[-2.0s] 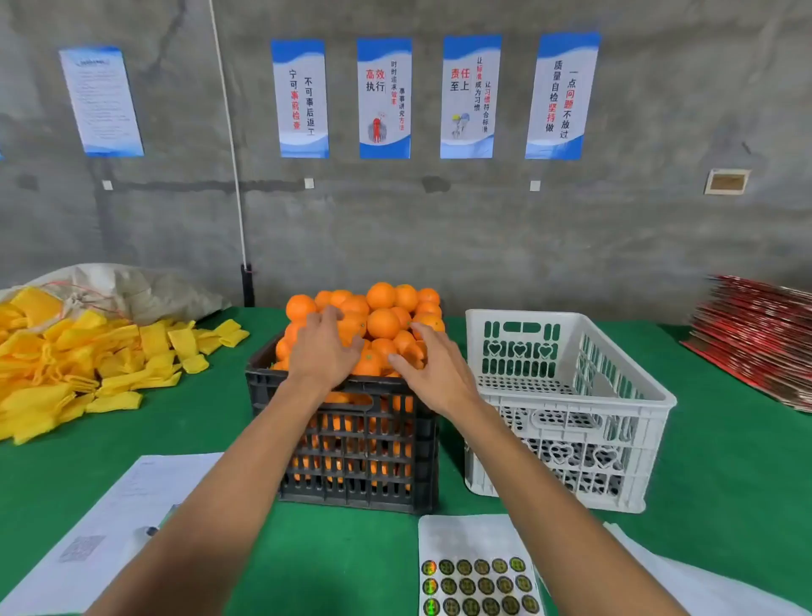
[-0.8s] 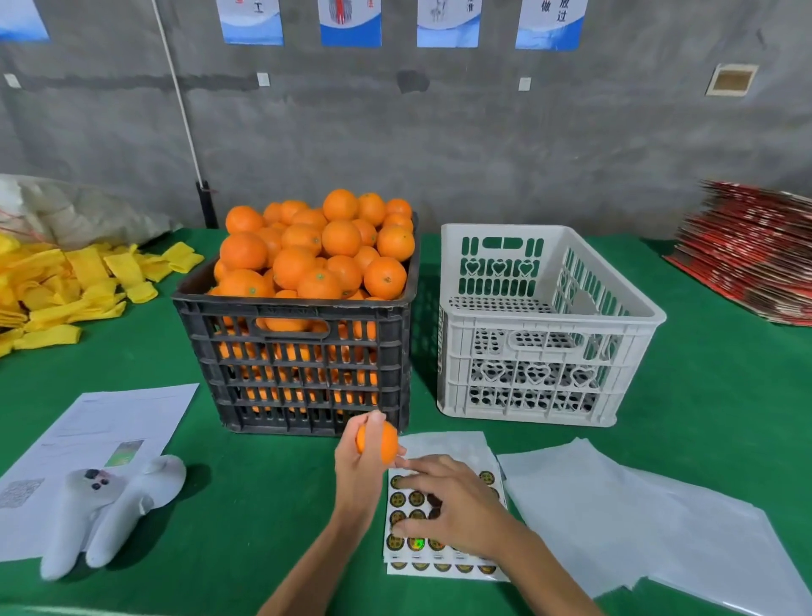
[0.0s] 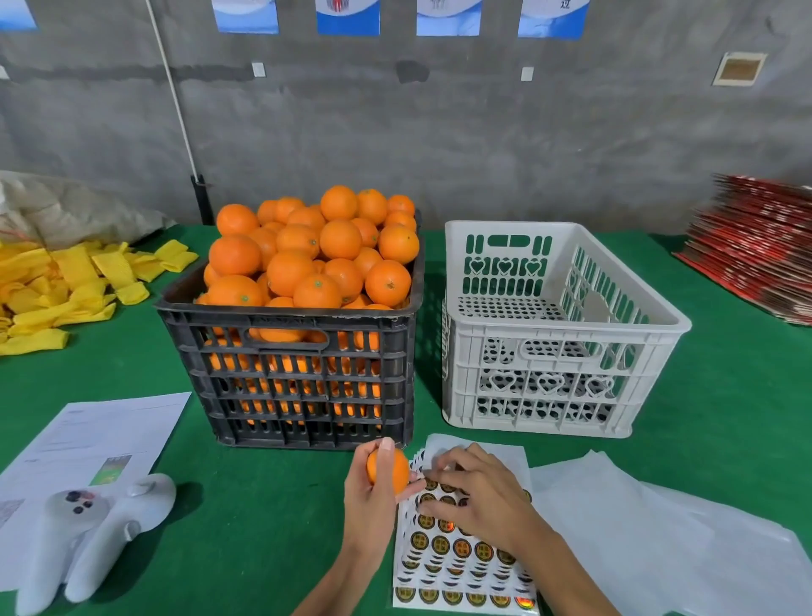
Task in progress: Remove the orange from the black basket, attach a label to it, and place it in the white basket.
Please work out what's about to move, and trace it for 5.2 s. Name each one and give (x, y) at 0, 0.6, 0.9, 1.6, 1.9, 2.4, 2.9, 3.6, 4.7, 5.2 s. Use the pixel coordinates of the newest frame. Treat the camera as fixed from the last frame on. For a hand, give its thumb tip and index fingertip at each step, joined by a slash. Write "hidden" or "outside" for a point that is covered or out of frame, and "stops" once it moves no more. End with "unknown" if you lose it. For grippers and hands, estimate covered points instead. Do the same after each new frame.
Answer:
orange: (388, 470) (391, 470) (403, 477) (434, 367) (491, 306) (477, 303) (464, 301) stops
orange: (387, 282) (387, 282) (387, 282) (387, 282) (387, 282) (391, 278) (406, 345) (405, 459) (425, 465) (419, 461)
sheet of round stickers: (464, 518) (465, 518) (467, 518) (480, 487) (480, 487) (480, 487) (472, 524) (471, 522) (480, 483) (480, 483)
left hand: (388, 443)/(395, 448) (396, 445)/(401, 448) (414, 449)/(414, 449) (441, 325)/(452, 337) (502, 259)/(510, 275) (396, 290)/(379, 263) (436, 370)/(394, 317) (419, 458)/(406, 447) (435, 466)/(424, 449) (436, 457)/(418, 435)
right hand: (419, 503)/(419, 468) (428, 474)/(423, 469) (434, 462)/(430, 470) (461, 358)/(444, 329) (470, 318)/(503, 262) (483, 300)/(482, 285) (453, 455)/(448, 440) (444, 480)/(444, 479) (445, 450)/(437, 446) (408, 490)/(421, 427)

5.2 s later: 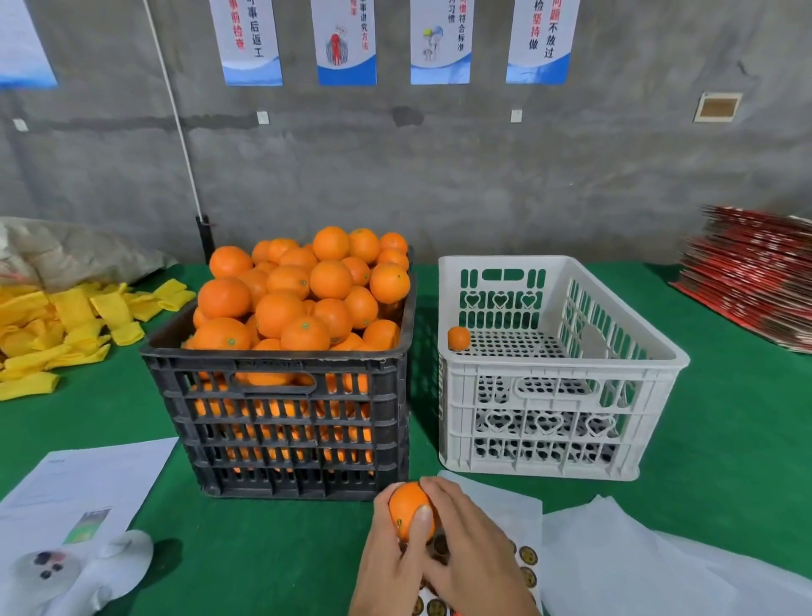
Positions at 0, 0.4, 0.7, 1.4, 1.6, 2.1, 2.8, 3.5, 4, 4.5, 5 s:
orange: (412, 511) (504, 329) (504, 333) (475, 346) stops
orange: (304, 335) (304, 335) (303, 334) (357, 352) (419, 456) (426, 502) (425, 503) (481, 311) (504, 372) stops
orange: (390, 282) (390, 282) (390, 282) (390, 282) (390, 282) (390, 282) (390, 282) (390, 282) (399, 264) (457, 463) (446, 486)
sheet of round stickers: (488, 546) (488, 546) (488, 546) (488, 546) (466, 561) (472, 561) (466, 562) (475, 512) (475, 512) (466, 579) (466, 572)
left hand: (429, 507)/(411, 481) (374, 358)/(376, 349) (330, 312)/(300, 295) (372, 373)/(351, 327) (431, 471)/(417, 425) (435, 500)/(425, 476) (434, 494)/(427, 469) (493, 297)/(471, 274) (404, 285)/(405, 238) (475, 480)/(454, 432) (456, 492)/(438, 464)
right hand: (399, 546)/(413, 473) (481, 351)/(523, 302) (499, 324)/(516, 298) (453, 427)/(444, 420) (456, 523)/(453, 502) (458, 525)/(453, 514) (460, 514)/(461, 532) (464, 336)/(497, 292) (518, 344)/(507, 325) (486, 503)/(473, 486) (475, 543)/(471, 522)

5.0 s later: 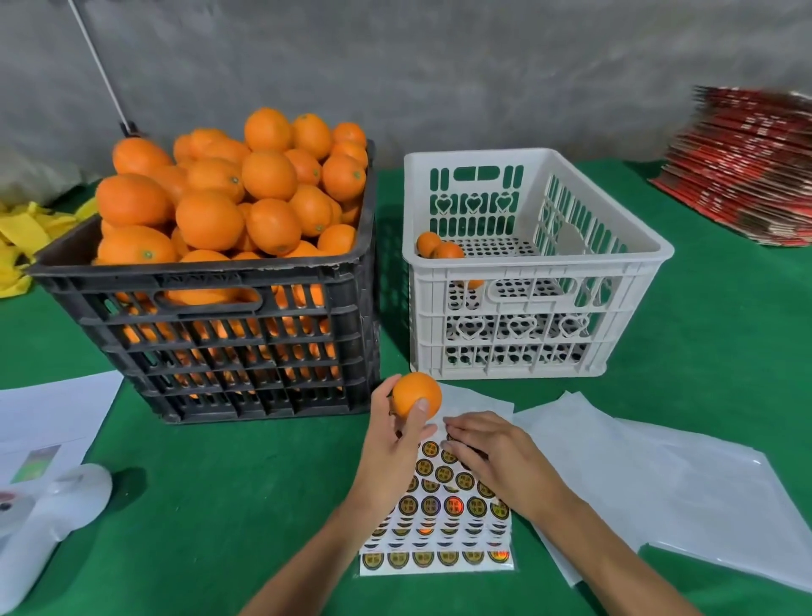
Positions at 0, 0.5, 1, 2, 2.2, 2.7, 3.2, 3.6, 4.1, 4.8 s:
orange: (416, 396) (408, 394) (406, 392) (405, 343) (412, 311) (462, 237) (436, 261) stops
orange: (268, 175) (268, 175) (268, 175) (268, 175) (268, 175) (268, 175) (283, 151) (431, 328) (432, 406) (436, 408)
sheet of round stickers: (439, 472) (439, 475) (438, 477) (444, 449) (444, 449) (444, 449) (444, 449) (444, 449) (450, 480) (459, 468)
left hand: (428, 402)/(409, 376) (412, 402)/(401, 378) (405, 394)/(397, 376) (415, 335)/(404, 312) (436, 306)/(407, 280) (273, 203)/(269, 147) (306, 162)/(264, 108) (465, 354)/(440, 294) (453, 413)/(427, 375) (455, 417)/(429, 375)
right hand: (448, 445)/(444, 427) (448, 448)/(442, 432) (445, 451)/(440, 431) (434, 332)/(423, 311) (401, 358)/(430, 283) (445, 252)/(474, 208) (455, 256)/(455, 230) (449, 342)/(451, 324) (458, 466)/(462, 421) (472, 439)/(465, 447)

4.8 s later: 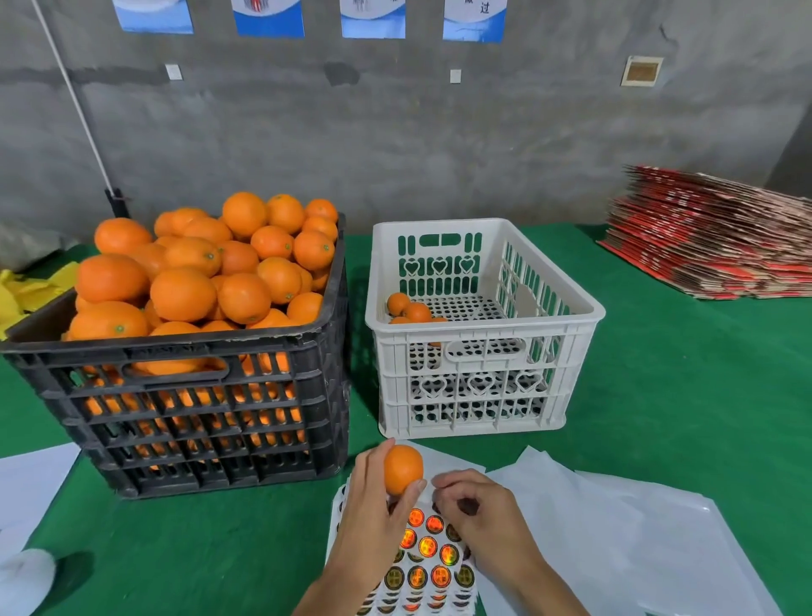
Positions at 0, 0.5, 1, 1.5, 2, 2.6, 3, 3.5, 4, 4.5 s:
orange: (401, 469) (400, 469) (400, 468) (401, 470) (404, 469) (411, 319) (432, 287) (418, 353) stops
orange: (244, 297) (244, 297) (244, 297) (244, 297) (244, 297) (244, 297) (241, 295) (299, 287) (387, 454) (382, 476)
sheet of round stickers: (412, 531) (417, 529) (417, 539) (416, 536) (388, 473) (388, 473) (388, 473) (388, 473) (399, 545) (395, 544)
left hand: (419, 478)/(394, 435) (418, 477)/(394, 435) (416, 477)/(393, 437) (419, 479)/(397, 438) (425, 483)/(403, 436) (428, 338)/(404, 284) (271, 291)/(263, 260) (327, 308)/(292, 248) (400, 461)/(384, 424) (388, 475)/(374, 448)
right hand: (438, 500)/(431, 509) (419, 512)/(426, 481) (431, 499)/(429, 504) (436, 504)/(433, 512) (462, 457)/(454, 462) (389, 329)/(419, 296) (427, 295)/(431, 264) (427, 350)/(415, 334) (403, 532)/(403, 503) (407, 539)/(409, 510)

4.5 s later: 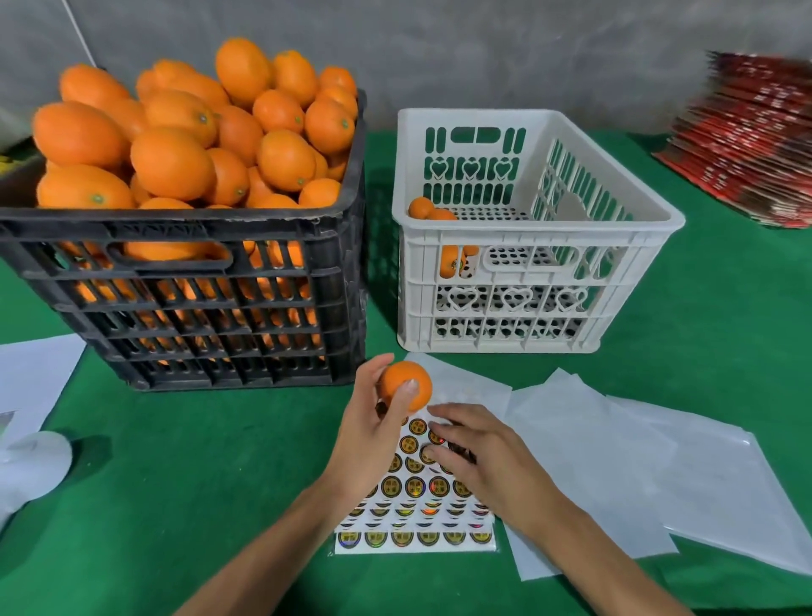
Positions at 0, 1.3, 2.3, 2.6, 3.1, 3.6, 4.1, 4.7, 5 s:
orange: (405, 386) (412, 361) (502, 249) (532, 212) stops
orange: (285, 160) (285, 160) (300, 159) (299, 132) (417, 343) (392, 378) (391, 382) stops
sheet of round stickers: (421, 455) (429, 374) (429, 374) (429, 374) (429, 374) (423, 452) stops
left hand: (411, 386)/(395, 358) (420, 345)/(417, 318) (307, 197)/(304, 125) (315, 164)/(306, 96) (434, 371)/(415, 320) (401, 384)/(382, 363) (401, 392)/(380, 358) stops
right hand: (428, 449)/(428, 420) (450, 343)/(435, 334) (490, 171)/(468, 139) (470, 210)/(451, 183) (461, 349)/(450, 333) (405, 465)/(406, 424) (418, 439)/(410, 428) (427, 434)/(417, 434) (412, 452)/(405, 422)

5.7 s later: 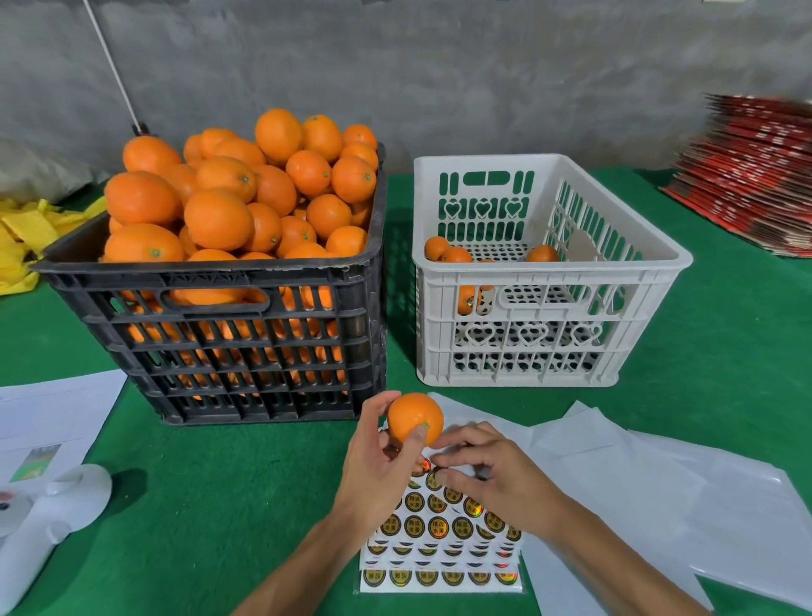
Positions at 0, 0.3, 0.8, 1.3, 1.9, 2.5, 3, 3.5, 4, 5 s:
orange: (415, 419) (415, 418) (414, 421) (422, 375) (484, 221) (469, 330) stops
orange: (218, 220) (218, 220) (218, 220) (218, 220) (204, 214) (371, 301) (398, 418) (406, 431) (407, 430) (388, 422)
sheet of round stickers: (444, 492) (445, 490) (446, 490) (484, 443) (484, 443) (484, 443) (439, 493) (435, 490) stops
left hand: (424, 428)/(404, 394) (424, 428)/(404, 394) (423, 428)/(402, 394) (424, 376)/(412, 337) (248, 214)/(230, 175) (406, 329)/(371, 260) (419, 435)/(391, 387) (418, 446)/(393, 397) (419, 444)/(393, 396) (395, 418)/(382, 394)
right hand: (437, 475)/(430, 460) (439, 472)/(430, 463) (433, 475)/(429, 474) (449, 371)/(465, 312) (503, 232)/(485, 205) (507, 284)/(476, 266) (425, 504)/(431, 460) (431, 485)/(432, 454) (436, 476)/(431, 449) (420, 464)/(425, 472)

